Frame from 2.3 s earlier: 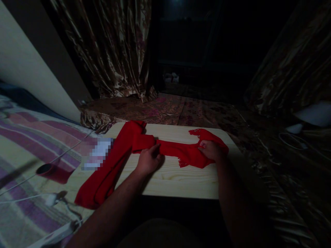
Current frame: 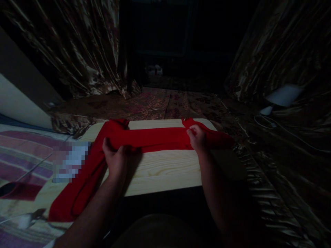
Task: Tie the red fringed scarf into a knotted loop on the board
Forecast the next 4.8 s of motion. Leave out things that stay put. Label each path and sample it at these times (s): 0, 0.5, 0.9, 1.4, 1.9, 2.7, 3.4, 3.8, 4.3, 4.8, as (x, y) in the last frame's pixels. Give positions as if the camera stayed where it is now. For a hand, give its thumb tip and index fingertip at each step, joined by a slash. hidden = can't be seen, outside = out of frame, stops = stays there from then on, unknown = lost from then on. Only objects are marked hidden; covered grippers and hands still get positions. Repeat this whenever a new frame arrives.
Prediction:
red fringed scarf: (163, 139) (163, 154) (165, 157) (167, 157) (171, 159) (186, 154) (189, 150) (192, 137) (197, 137) (191, 125)
left hand: (125, 144)/(107, 136) (120, 144)/(108, 138) (123, 148)/(121, 139) (129, 142)/(115, 138) (157, 158)/(157, 146) (158, 160)/(156, 143) (158, 141)/(154, 130) (157, 141)/(154, 130) unknown
right hand: (188, 131)/(187, 131) (176, 145)/(174, 143) (174, 141)/(176, 139) (184, 135)/(186, 132) (184, 133)/(185, 131) (204, 120)/(203, 122) (203, 120)/(203, 118) (239, 111)/(242, 106) (245, 110)/(244, 106) (264, 113)/(264, 113)

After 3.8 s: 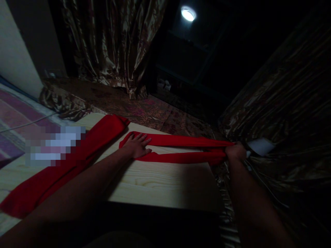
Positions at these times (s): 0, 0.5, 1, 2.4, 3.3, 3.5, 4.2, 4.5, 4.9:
red fringed scarf: (184, 157) (186, 158) (186, 146) (166, 158) (160, 161) (165, 157) (167, 156) stops
right hand: (228, 147)/(231, 144) (232, 148)/(232, 145) (246, 156)/(246, 156) (172, 167)/(170, 162) (165, 151)/(163, 142) (173, 151)/(171, 142) (178, 149)/(175, 147) (177, 159)/(170, 152) (172, 165)/(169, 155)

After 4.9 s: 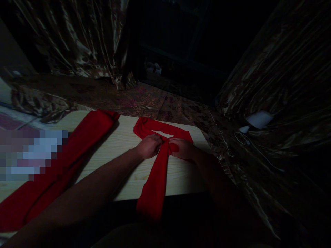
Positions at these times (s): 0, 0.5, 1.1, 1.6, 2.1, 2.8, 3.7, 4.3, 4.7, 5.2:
red fringed scarf: (166, 146) (168, 148) (172, 149) (174, 149) (175, 154) (177, 155) (176, 157) stops
left hand: (160, 146)/(162, 146) (148, 146)/(147, 150) (161, 163)/(170, 152) (151, 159)/(165, 156) (149, 164)/(165, 166) (148, 164)/(165, 167) (147, 164)/(163, 167) (147, 164)/(163, 167) (149, 166)/(164, 167) (147, 169)/(166, 168)
right hand: (172, 152)/(167, 144) (176, 144)/(175, 145) (192, 168)/(189, 151) (213, 149)/(211, 148) unknown

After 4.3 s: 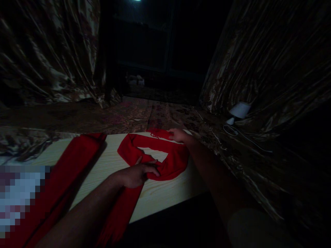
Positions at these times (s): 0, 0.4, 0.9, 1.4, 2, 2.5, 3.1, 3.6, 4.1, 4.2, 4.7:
red fringed scarf: (170, 165) (170, 166) (170, 166) (156, 167) (151, 168) (150, 169) (152, 169) (150, 170) (147, 171) (150, 172) (164, 168)
left hand: (142, 180)/(159, 178) (144, 182)/(159, 178) (143, 185)/(161, 178) (145, 162)/(147, 151) (141, 162)/(140, 156) (136, 188)/(138, 183) (114, 222)/(130, 188) (102, 209)/(105, 205) (115, 187)/(113, 178) (129, 181)/(131, 166) (153, 184)/(149, 164)
right hand: (171, 134)/(169, 131) (186, 146)/(190, 143) (179, 135)/(183, 130) (158, 151)/(160, 142) (159, 151)/(160, 143) (158, 151)/(160, 145) (158, 151)/(160, 145) (158, 150)/(160, 145) (159, 150)/(159, 146) (162, 148)/(161, 146) (197, 137)/(196, 136)

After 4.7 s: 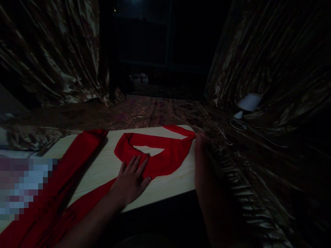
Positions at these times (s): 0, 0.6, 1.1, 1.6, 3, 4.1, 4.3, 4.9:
red fringed scarf: (161, 162) (160, 162) (160, 163) (159, 164) (150, 149) (149, 149) (150, 151) (147, 138)
right hand: (197, 132)/(195, 130) (200, 135)/(199, 135) (191, 137)/(191, 136) (198, 134)/(197, 130) (171, 147)/(172, 144) (176, 138)/(174, 135) (172, 143)/(165, 137) (171, 130)/(167, 128)

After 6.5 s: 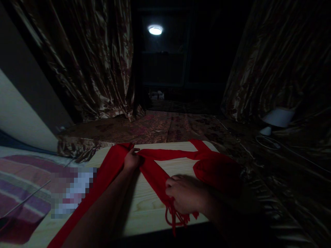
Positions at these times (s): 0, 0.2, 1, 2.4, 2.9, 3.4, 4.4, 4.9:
red fringed scarf: (171, 155) (172, 154) (175, 150) (189, 141) (188, 146) (183, 155) (174, 154) (174, 144)
left hand: (140, 155)/(139, 150) (140, 155)/(139, 149) (158, 163)/(155, 153) (158, 162)/(152, 152) stops
right hand: (175, 203)/(171, 200) (175, 190)/(174, 189) (190, 144)/(188, 143) unknown

